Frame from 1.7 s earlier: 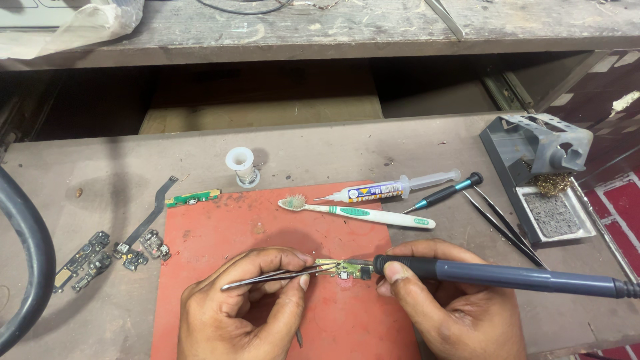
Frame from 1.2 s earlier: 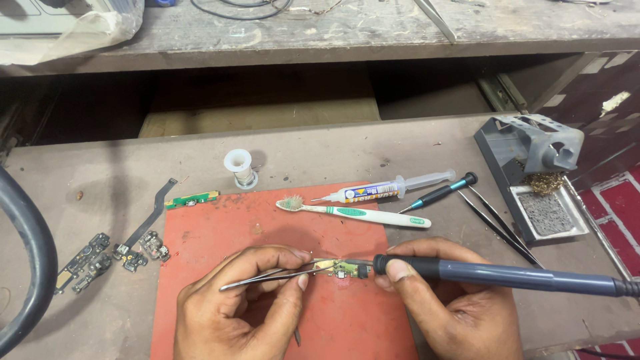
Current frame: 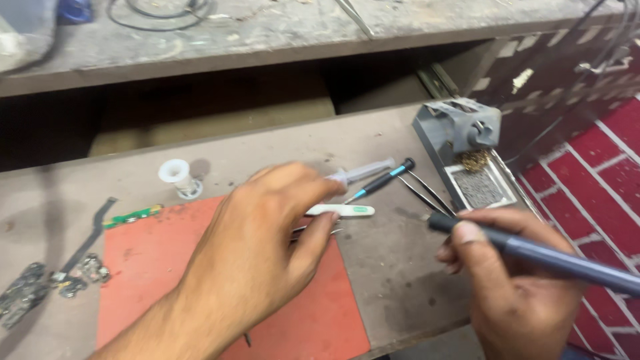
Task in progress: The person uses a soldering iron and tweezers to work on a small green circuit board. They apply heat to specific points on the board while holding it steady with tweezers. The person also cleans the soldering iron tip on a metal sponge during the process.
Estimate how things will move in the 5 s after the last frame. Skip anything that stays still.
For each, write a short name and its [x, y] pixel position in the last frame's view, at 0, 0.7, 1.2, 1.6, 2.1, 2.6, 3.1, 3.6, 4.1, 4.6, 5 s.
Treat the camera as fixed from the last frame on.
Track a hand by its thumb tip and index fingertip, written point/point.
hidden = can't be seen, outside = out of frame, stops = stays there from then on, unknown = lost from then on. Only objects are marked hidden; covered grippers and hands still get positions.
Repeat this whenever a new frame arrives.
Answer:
blue soldering iron: [535, 251] [580, 180] [587, 202] [577, 195] [565, 210] [616, 211] [588, 205] [634, 208] [604, 204] [633, 214] [590, 209]
left hand: [326, 219]/[338, 192] [452, 108]/[465, 98] [460, 121]/[462, 107] [468, 128]/[474, 111] [479, 127]/[485, 113] [490, 128]/[495, 117] [494, 128]/[499, 118] stops
right hand: [464, 229]/[464, 220] [514, 157]/[518, 149] [517, 173]/[521, 159] [514, 172]/[517, 155] [519, 176]/[525, 163] [541, 176]/[547, 164] [539, 177]/[536, 165] [556, 174]/[553, 164] [541, 176]/[543, 165] [562, 181]/[564, 168] [540, 180]/[548, 164]

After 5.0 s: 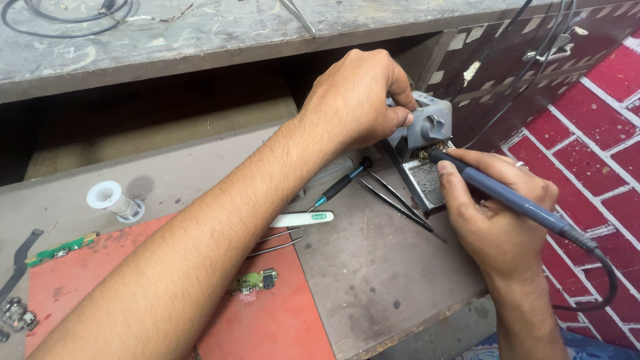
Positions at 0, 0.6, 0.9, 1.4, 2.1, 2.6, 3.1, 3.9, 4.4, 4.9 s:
blue soldering iron: [493, 188] [504, 189] [500, 188] [545, 183] [570, 231] [491, 295] [471, 296] [458, 282] [441, 280] [419, 285]
silver metal tweezers: [265, 245] [265, 245] [265, 245] [265, 245] [265, 245] [265, 245] [312, 242] [233, 216] [194, 241] [138, 263]
left hand: [406, 119]/[410, 109] [407, 118]/[410, 109] [406, 117]/[410, 108] [407, 118]/[412, 108] [413, 102]/[424, 96] [300, 228]/[312, 204] [278, 251]/[297, 230] [256, 249]/[253, 240] [167, 264]/[175, 237] [174, 274]/[177, 258]
right hand: [447, 164]/[453, 148] [451, 161]/[456, 147] [450, 162]/[455, 148] [483, 162]/[478, 154] [547, 212]/[504, 195] [396, 278]/[394, 252] [378, 283]/[377, 260] [362, 264]/[360, 237] [351, 256]/[348, 236] [329, 272]/[329, 249]

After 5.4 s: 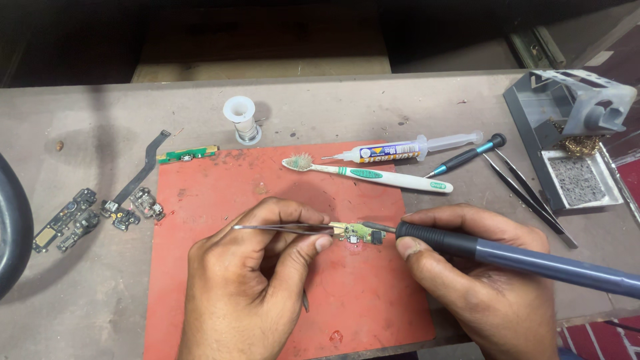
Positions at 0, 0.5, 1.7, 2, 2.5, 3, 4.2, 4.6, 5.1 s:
blue soldering iron: [515, 259] [496, 257] [479, 266] [479, 266] [479, 267] [478, 267] [478, 272] stops
silver metal tweezers: [288, 228] [274, 233] [263, 238] stops
left hand: [320, 233]/[320, 224] [305, 240]/[303, 236] [295, 246]/[293, 245] stops
right hand: [409, 245]/[408, 226] [395, 247]/[397, 231] [381, 259]/[382, 238] [382, 259]/[383, 238] [381, 257]/[383, 240] [382, 258]/[384, 242] [384, 261]/[382, 244] [383, 259]/[383, 245] [383, 261]/[388, 243]

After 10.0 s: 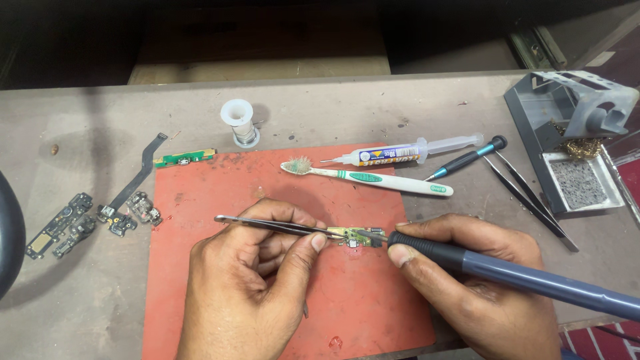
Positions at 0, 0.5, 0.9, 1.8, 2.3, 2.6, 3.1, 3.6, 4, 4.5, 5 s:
right hand: [403, 258]/[401, 239] [401, 257]/[402, 237] [400, 257]/[398, 237] [402, 255]/[406, 238] [402, 255]/[402, 238] [402, 256]/[405, 239] [401, 256]/[401, 237] [401, 259]/[403, 241] [400, 258]/[402, 240] [411, 253]/[413, 228] [408, 260]/[412, 242]

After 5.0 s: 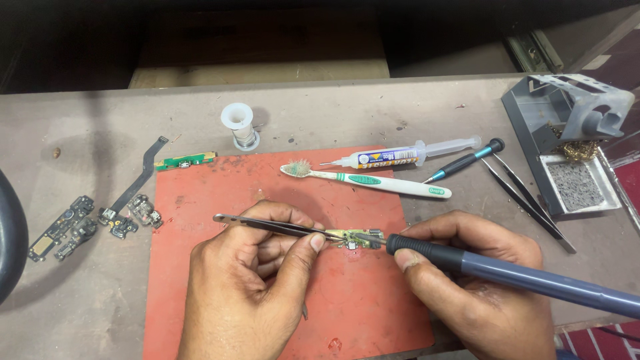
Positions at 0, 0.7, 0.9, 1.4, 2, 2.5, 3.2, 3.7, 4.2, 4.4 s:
silver metal tweezers: [279, 226] [275, 228] [273, 224] [261, 225] [275, 230] stops
left hand: [313, 239]/[309, 232] [310, 238]/[306, 227] [307, 238]/[304, 223] [301, 229]/[295, 217] [308, 240]/[302, 225] stops

